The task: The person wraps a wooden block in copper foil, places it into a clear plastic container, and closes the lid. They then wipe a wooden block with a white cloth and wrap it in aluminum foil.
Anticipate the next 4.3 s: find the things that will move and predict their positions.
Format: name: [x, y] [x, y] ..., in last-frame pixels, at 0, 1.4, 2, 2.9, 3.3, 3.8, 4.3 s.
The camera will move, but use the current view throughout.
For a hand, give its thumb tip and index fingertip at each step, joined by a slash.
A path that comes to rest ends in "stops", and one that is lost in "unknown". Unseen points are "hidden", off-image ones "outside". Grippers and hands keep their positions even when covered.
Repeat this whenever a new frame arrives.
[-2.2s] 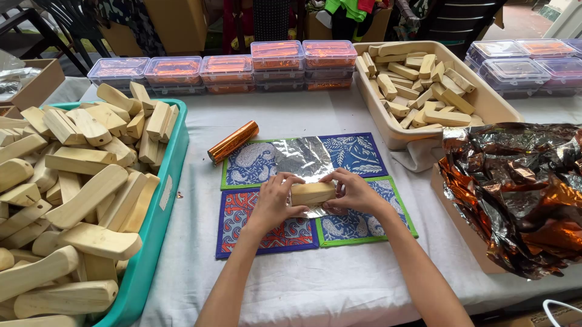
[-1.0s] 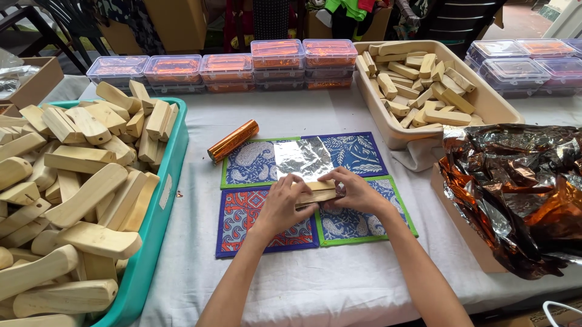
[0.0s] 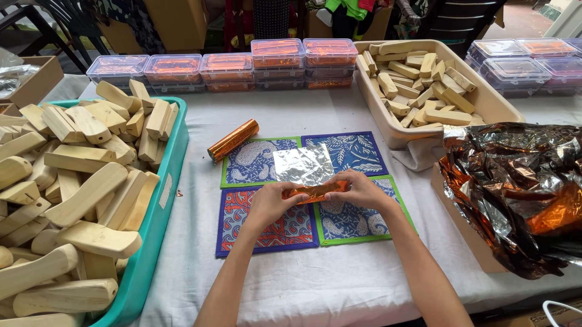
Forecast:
copper and silver foil wrapper: [306, 171] [304, 170] [305, 175] [307, 175] [305, 177] [307, 182] [306, 184]
left hand: [307, 200]/[302, 188] [307, 203]/[299, 181] [315, 207]/[304, 172] [306, 201]/[303, 175] [304, 201]/[295, 172] [304, 211]/[296, 176] [305, 215]/[296, 177]
right hand: [327, 201]/[324, 186] [322, 199]/[317, 177] [326, 202]/[317, 181] [319, 193]/[318, 171] [319, 202]/[320, 174] [322, 210]/[325, 182] [320, 210]/[324, 181]

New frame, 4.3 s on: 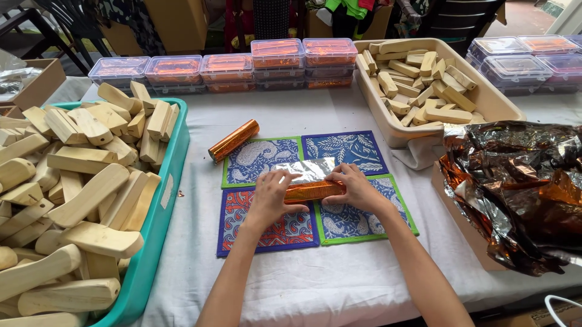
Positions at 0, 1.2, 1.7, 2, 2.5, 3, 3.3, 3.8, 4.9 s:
copper and silver foil wrapper: [308, 183] [311, 185] [311, 187] [313, 187] [313, 185] [311, 184] [311, 187] [314, 188] [314, 169]
left hand: [307, 214]/[299, 176] [305, 201]/[295, 190] [303, 195]/[302, 185] [304, 192]/[304, 185] [300, 185]/[297, 181] [306, 201]/[293, 175] [305, 205]/[294, 182] [306, 201]/[308, 180] [306, 187]/[297, 170]
right hand: [323, 209]/[327, 180] [326, 197]/[324, 182] [325, 197]/[327, 182] [325, 195]/[319, 175] [324, 202]/[313, 174] [322, 197]/[319, 172] [326, 201]/[319, 175] [324, 198]/[324, 182] [342, 171]/[331, 159]

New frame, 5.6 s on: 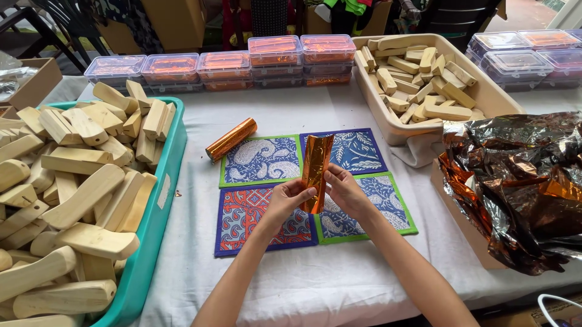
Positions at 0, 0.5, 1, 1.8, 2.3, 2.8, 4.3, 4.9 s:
copper and silver foil wrapper: [316, 173] [322, 175] [316, 192] [286, 161] [243, 146] [236, 142] [240, 147] [240, 147]
left hand: [314, 190]/[315, 185] [292, 176]/[268, 141] [294, 193]/[298, 160] [269, 167]/[265, 162] [227, 159]/[222, 156] [220, 157]/[207, 154] [285, 169]/[278, 164] [327, 207]/[329, 197]
right hand: [327, 173]/[318, 169] [333, 166]/[313, 171] [322, 176]/[301, 183] [309, 166]/[307, 159] [264, 132]/[267, 143] [250, 126]/[258, 137] [313, 137]/[311, 124] [430, 255]/[420, 230]

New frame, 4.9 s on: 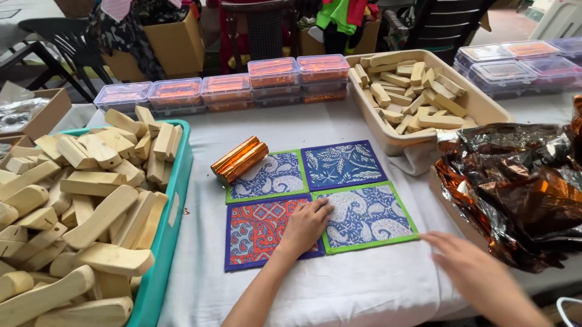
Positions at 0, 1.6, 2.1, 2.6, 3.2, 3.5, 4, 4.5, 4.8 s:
clear plastic container with hinged lid: hidden hidden hidden hidden [396, 319] [349, 236] [321, 199] [318, 190] [316, 192]
left hand: [328, 218]/[330, 207] [326, 219]/[328, 214] [328, 220]/[330, 215] [326, 219]/[328, 213] [326, 217]/[328, 212] [315, 204]/[309, 189] [309, 208]/[298, 196] [300, 205]/[298, 189] [294, 188]/[285, 173]

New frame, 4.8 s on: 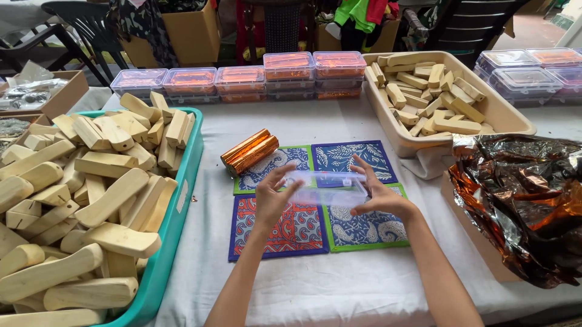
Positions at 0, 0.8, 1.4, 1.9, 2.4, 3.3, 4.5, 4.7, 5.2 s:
clear plastic container with hinged lid: [326, 189] [328, 198] [331, 199] [329, 199] [326, 205] [331, 196] stops
white cloth: [427, 163] [427, 163] [427, 163] [378, 138] [317, 187] [307, 209] [301, 197] [316, 196] [313, 210]
left hand: [303, 184]/[295, 168] [315, 214]/[290, 164] [309, 200]/[291, 172] [308, 200]/[292, 173] [303, 193]/[291, 172] [294, 190]/[294, 173] stops
right hand: [352, 214]/[352, 156] [355, 190]/[361, 164] [395, 171]/[418, 163] [381, 166]/[378, 157] [322, 195]/[319, 192] [318, 217]/[311, 220] [307, 206]/[303, 200] [325, 198]/[319, 193] [320, 219]/[317, 214]

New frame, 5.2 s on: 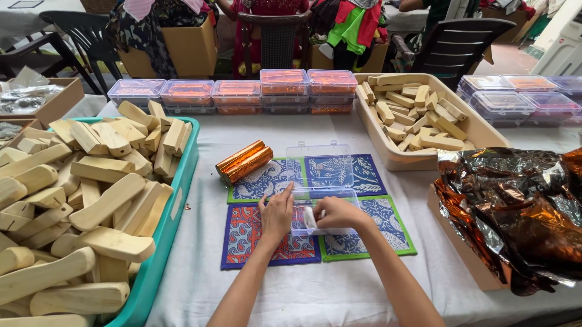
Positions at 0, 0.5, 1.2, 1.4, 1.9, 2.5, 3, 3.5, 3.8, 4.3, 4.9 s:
copper and silver foil wrapper: [250, 165] [250, 165] [250, 165] [250, 165] [250, 165] [250, 165] [250, 165] [250, 165] [250, 165] [260, 158] [266, 163]
white cloth: [310, 217] [309, 204] [300, 218] [301, 209] [332, 204] [300, 215] [376, 156] [419, 188] [413, 181] stops
left hand: [291, 196]/[292, 183] [292, 196]/[292, 182] [291, 195]/[291, 181] [291, 196]/[292, 182] [292, 196]/[292, 183] [291, 196]/[291, 182] [291, 196]/[291, 183] [292, 194]/[286, 178] [277, 184]/[270, 178] [256, 168]/[248, 153] [255, 173]/[254, 165]
right hand: [317, 227]/[313, 222] [320, 205]/[310, 205] [305, 225]/[300, 223] [309, 213]/[297, 206] [341, 204]/[331, 201] [305, 221]/[301, 214] [382, 166]/[383, 158] [382, 172]/[390, 159] [365, 165]/[364, 160] [352, 167]/[348, 162] [348, 170]/[345, 164]

